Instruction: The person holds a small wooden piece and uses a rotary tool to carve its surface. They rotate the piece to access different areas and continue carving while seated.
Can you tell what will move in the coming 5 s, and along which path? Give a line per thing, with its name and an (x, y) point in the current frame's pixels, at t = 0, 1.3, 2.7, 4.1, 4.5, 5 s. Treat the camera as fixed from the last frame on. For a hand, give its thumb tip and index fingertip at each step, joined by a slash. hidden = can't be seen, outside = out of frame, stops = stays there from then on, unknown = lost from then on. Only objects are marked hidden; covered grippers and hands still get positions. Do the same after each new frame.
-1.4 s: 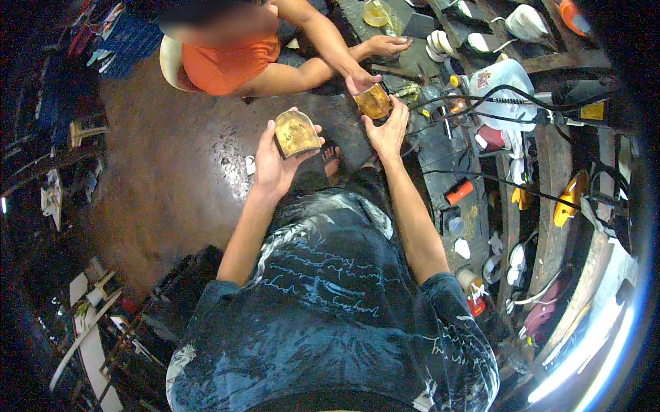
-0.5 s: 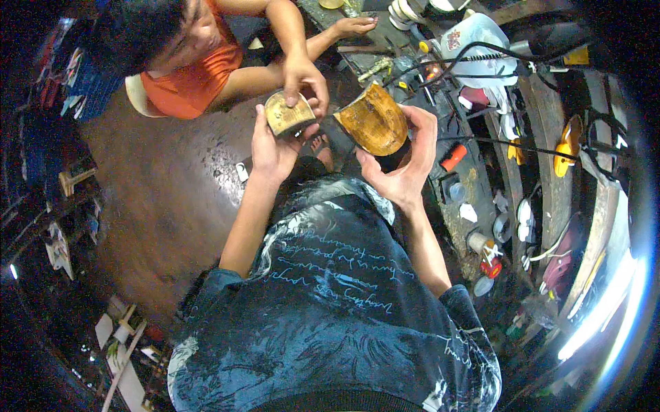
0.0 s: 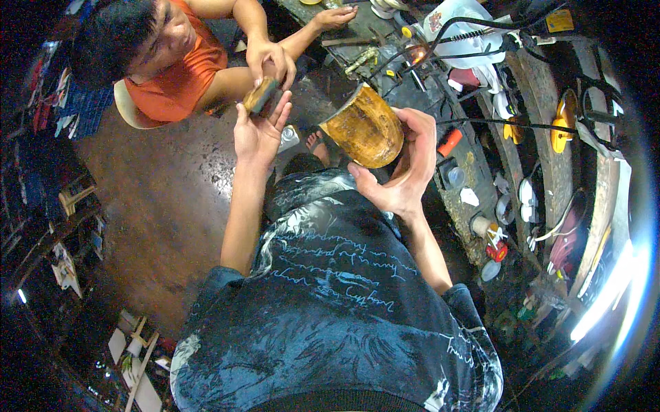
glossy amber heel-shaped wooden piece: (364, 128) (326, 121) (404, 151) (340, 164) (357, 190) (363, 195)
left hand: (233, 104)/(265, 86) (303, 154)/(332, 76) (377, 136)/(413, 126) (323, 153)/(343, 149) (334, 177)/(363, 171) (341, 181)/(370, 175)
right hand: (354, 162)/(395, 113) (364, 166)/(404, 120) (422, 193)/(433, 179) (384, 170)/(402, 156) stops

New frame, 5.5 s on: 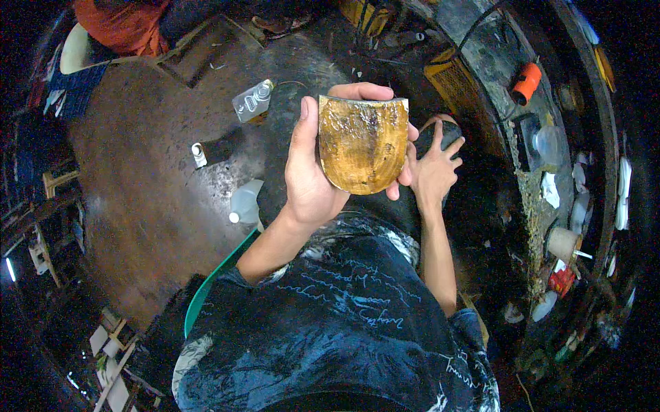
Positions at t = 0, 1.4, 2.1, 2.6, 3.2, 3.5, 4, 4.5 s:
glossy amber heel-shaped wooden piece: (362, 144) (361, 144) (361, 146) (363, 143) (363, 141) (362, 141) (360, 142) (351, 136)
left hand: (296, 90)/(382, 88) (290, 92)/(381, 89) (292, 94)/(382, 91) (293, 95)/(379, 87) (291, 96)/(378, 86) (293, 95)/(376, 86) (290, 96)/(376, 87) (309, 99)/(372, 91)

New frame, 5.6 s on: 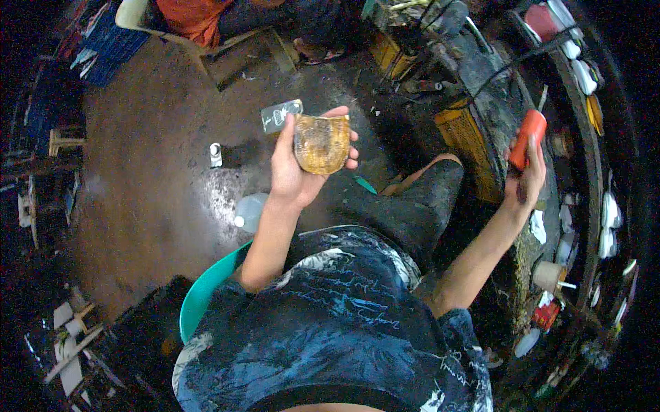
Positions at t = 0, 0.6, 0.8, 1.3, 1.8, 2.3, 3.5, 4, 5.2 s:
glossy amber heel-shaped wooden piece: (322, 143) (329, 145) (330, 146) (336, 141) (340, 148) (345, 151) (331, 145) (341, 152) (339, 157)
orange rotary tool: (527, 139) (517, 112) (517, 107) (513, 110) (513, 110) (513, 110) (519, 192) (427, 204) (403, 197)
left hand: (285, 112)/(345, 110) (308, 113)/(355, 122) (311, 113)/(354, 123) (323, 105)/(365, 119) (328, 111)/(368, 126) (326, 110)/(376, 125) (306, 110)/(355, 124) (326, 113)/(363, 138) (322, 116)/(365, 143)
right hand: (529, 137)/(525, 132) (496, 110)/(525, 123) (494, 104)/(522, 115) (533, 232)/(532, 234) (536, 232)/(537, 234) (529, 199)/(525, 195) (507, 214)/(529, 160) (409, 213)/(426, 184) (371, 194)/(407, 191)

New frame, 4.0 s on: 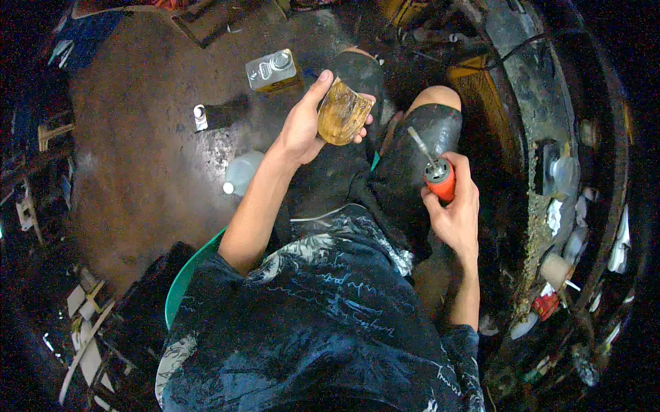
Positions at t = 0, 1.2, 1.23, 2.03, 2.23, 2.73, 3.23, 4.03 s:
orange rotary tool: (440, 179) (413, 167) stops
right hand: (419, 186)/(440, 155) (377, 163)/(418, 160) stops

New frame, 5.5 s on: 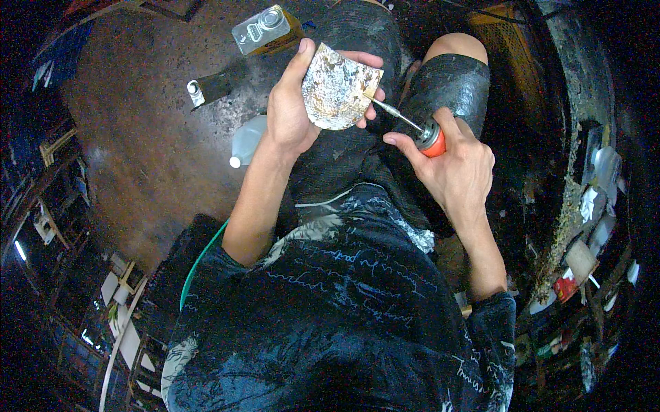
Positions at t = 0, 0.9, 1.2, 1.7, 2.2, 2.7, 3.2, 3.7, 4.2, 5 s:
left hand: (300, 36)/(377, 64) (301, 36)/(376, 61) (301, 36)/(376, 62) (300, 36)/(375, 62) (297, 35)/(375, 61) (297, 37)/(375, 61) (297, 38)/(376, 61) (297, 39)/(376, 59) (293, 40)/(374, 58) (293, 30)/(379, 49)

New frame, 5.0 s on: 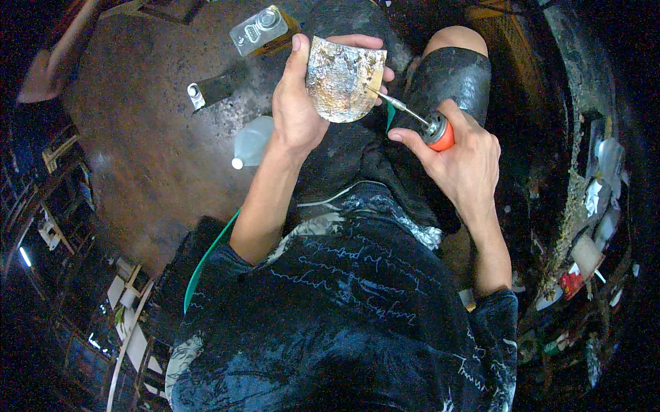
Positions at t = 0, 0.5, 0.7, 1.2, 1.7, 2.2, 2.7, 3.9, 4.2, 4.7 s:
left hand: (289, 29)/(376, 45) (285, 32)/(374, 44) (282, 33)/(371, 43) (279, 34)/(369, 41) (279, 34)/(369, 42) (278, 36)/(368, 40) (280, 35)/(368, 44) (269, 48)/(357, 36) (265, 53)/(354, 35) (260, 58)/(347, 32)

